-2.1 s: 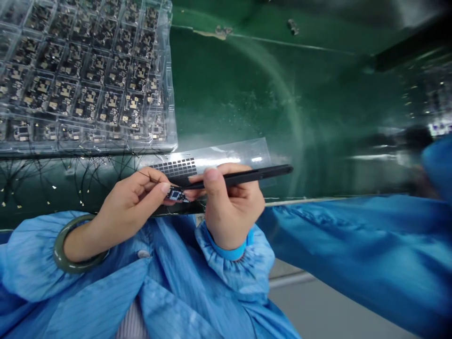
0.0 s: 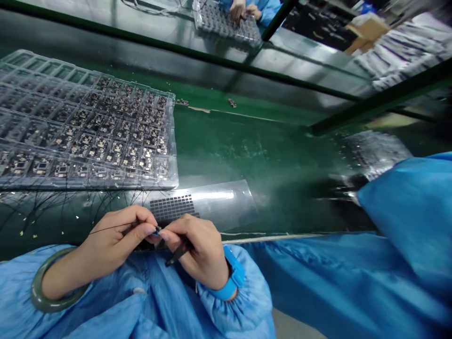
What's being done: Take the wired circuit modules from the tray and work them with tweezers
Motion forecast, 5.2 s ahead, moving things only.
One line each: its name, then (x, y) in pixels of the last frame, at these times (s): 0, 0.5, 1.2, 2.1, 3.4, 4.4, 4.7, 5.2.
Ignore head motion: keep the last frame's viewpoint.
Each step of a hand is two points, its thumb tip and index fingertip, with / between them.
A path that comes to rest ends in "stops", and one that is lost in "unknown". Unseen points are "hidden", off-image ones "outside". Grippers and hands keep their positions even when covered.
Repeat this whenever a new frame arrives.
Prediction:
black tweezers: (179, 251) (172, 238) (91, 55) (149, 37) (231, 67) (167, 246) (163, 253) (195, 218)
small wired circuit module: hidden hidden hidden hidden (205, 101) (142, 211) (148, 214) (161, 210)
left hand: (153, 224)/(155, 233) (140, 217)/(147, 220) (101, 178)/(102, 158) (95, 177)/(101, 159) (91, 189)/(91, 163) (141, 208)/(147, 207) (133, 226)/(146, 193) (155, 211)/(157, 200)
right hand: (163, 233)/(163, 239) (151, 236)/(149, 225) (99, 54)/(99, 55) (139, 47)/(145, 56) (216, 82)/(221, 84) (147, 229)/(141, 218) (168, 227)/(148, 212) (170, 209)/(169, 211)

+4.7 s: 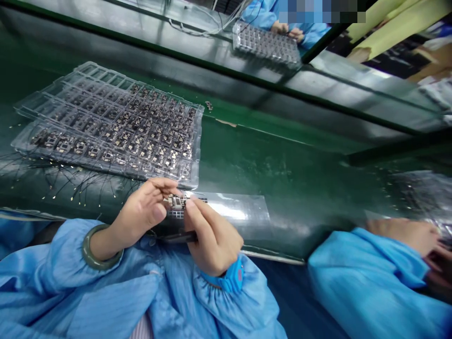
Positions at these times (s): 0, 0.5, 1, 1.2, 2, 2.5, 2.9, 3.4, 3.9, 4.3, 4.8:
black tweezers: (185, 236) (214, 216) (216, 227) (215, 230) (252, 219) (249, 223) (246, 220) (248, 219) (247, 218) (251, 227) (232, 224)
small wired circuit module: (177, 202) (185, 203) (184, 210) (183, 211) (196, 242) (194, 238) (193, 236) (193, 237) (192, 235) (194, 232) (194, 228)
left hand: (168, 206)/(177, 185) (180, 203)/(183, 194) (175, 201)/(176, 202) (176, 202)/(178, 206) (194, 228)/(193, 233) (193, 226)/(192, 232) (192, 226)/(192, 232) (192, 225)/(192, 231) (192, 224)/(191, 230) (193, 220)/(191, 225) (193, 216)/(189, 222)
right hand: (189, 219)/(179, 199) (192, 204)/(192, 206) (192, 213)/(193, 214) (189, 216)/(191, 215) (237, 211)/(234, 213) (227, 212)/(232, 213) (225, 211)/(229, 214) (228, 211)/(232, 213) (227, 209)/(232, 212) (239, 215)/(240, 221) (215, 211)/(217, 215)

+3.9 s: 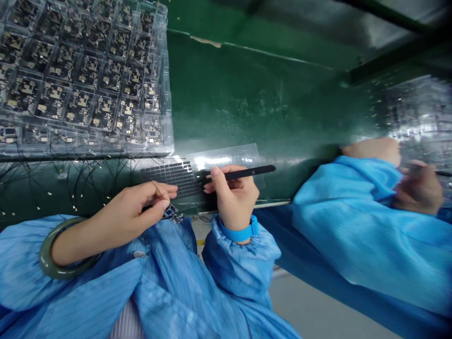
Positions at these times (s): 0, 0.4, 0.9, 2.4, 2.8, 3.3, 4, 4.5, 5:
black tweezers: (237, 174) (243, 189) (218, 190) (179, 209) (157, 220) (114, 219) (24, 34) (45, 95) (73, 114)
small wired circuit module: (172, 213) (173, 208) (172, 204) (151, 197) (127, 208) (82, 212) hidden hidden hidden
left hand: (169, 200)/(170, 206) (170, 196)/(170, 200) (169, 191)/(166, 197) (145, 185)/(144, 176) (115, 196)/(126, 204) (70, 205)/(87, 211) (57, 200)/(78, 168) outside outside
right hand: (212, 169)/(219, 171) (227, 177)/(229, 182) (195, 180)/(199, 182) (164, 200)/(162, 204) (138, 213)/(125, 210) (88, 215)/(72, 223) (20, 28)/(23, 33) (28, 103)/(34, 87) (65, 119)/(70, 112)

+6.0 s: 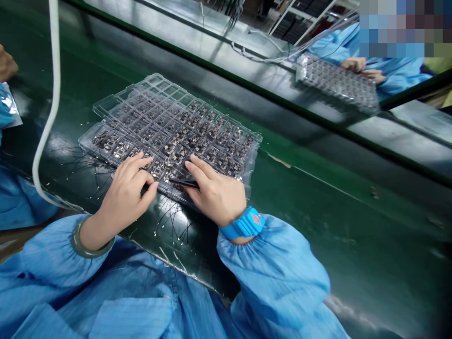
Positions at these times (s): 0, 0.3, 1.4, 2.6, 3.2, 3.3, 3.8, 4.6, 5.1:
black tweezers: (189, 184) (185, 184) (208, 200) (270, 262) (266, 257) (267, 257) (360, 255) (302, 320) (303, 321)
small wired circuit module: hidden hidden (176, 218) (218, 242) (215, 240) (215, 239) (237, 312) (242, 312) (244, 311)
left hand: (153, 183)/(152, 185) (152, 183)/(152, 185) (139, 203)/(138, 217) (207, 233)/(206, 234) (202, 231)/(201, 234) (201, 231)/(200, 233) (221, 290)/(219, 295) (235, 295)/(231, 301) (235, 294)/(231, 300)
right hand: (187, 183)/(187, 163) (187, 178)/(185, 169) (186, 201)/(179, 200) (233, 242)/(232, 245) (228, 239)/(229, 240) (228, 239)/(227, 241) (398, 224)/(346, 227) (271, 290)/(278, 294) (274, 290)/(277, 292)

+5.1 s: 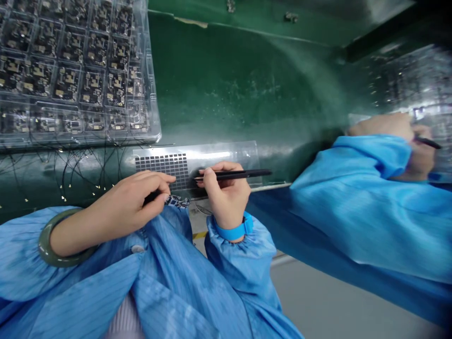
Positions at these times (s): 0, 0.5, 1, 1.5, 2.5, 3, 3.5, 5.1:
black tweezers: (232, 175) (233, 176) (228, 177) (210, 175) (210, 178) (214, 183) (243, 194) hidden
small wired circuit module: (179, 201) (177, 202) (175, 200) (170, 198) (168, 198) (169, 197) (170, 194) (56, 202)
left hand: (167, 194)/(168, 200) (164, 195)/(166, 201) (163, 193)/(165, 199) (161, 189)/(169, 192) (161, 190)/(171, 188) (161, 190)/(167, 192) (160, 184)/(165, 186) (43, 207)/(50, 186)
right hand: (207, 168)/(212, 168) (203, 170)/(210, 166) (206, 170)/(209, 165) (185, 173)/(190, 167) (183, 175)/(190, 169) (181, 179)/(188, 173) (215, 180)/(200, 185) unknown

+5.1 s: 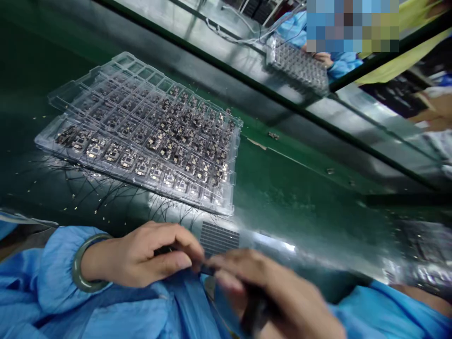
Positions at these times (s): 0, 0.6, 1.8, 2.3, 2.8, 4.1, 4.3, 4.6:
black tweezers: hidden (151, 122) (261, 124) (311, 120) (242, 249) (238, 257) (236, 261) (235, 265)
small wired circuit module: hidden hidden hidden (285, 123) (214, 254) stops
left hand: (186, 261)/(199, 249) (155, 206)/(167, 203) (150, 208)/(167, 201) (157, 206)/(169, 204) (212, 239)/(211, 233) (213, 240)/(214, 240) (211, 240)/(209, 239) (213, 238)/(208, 238)

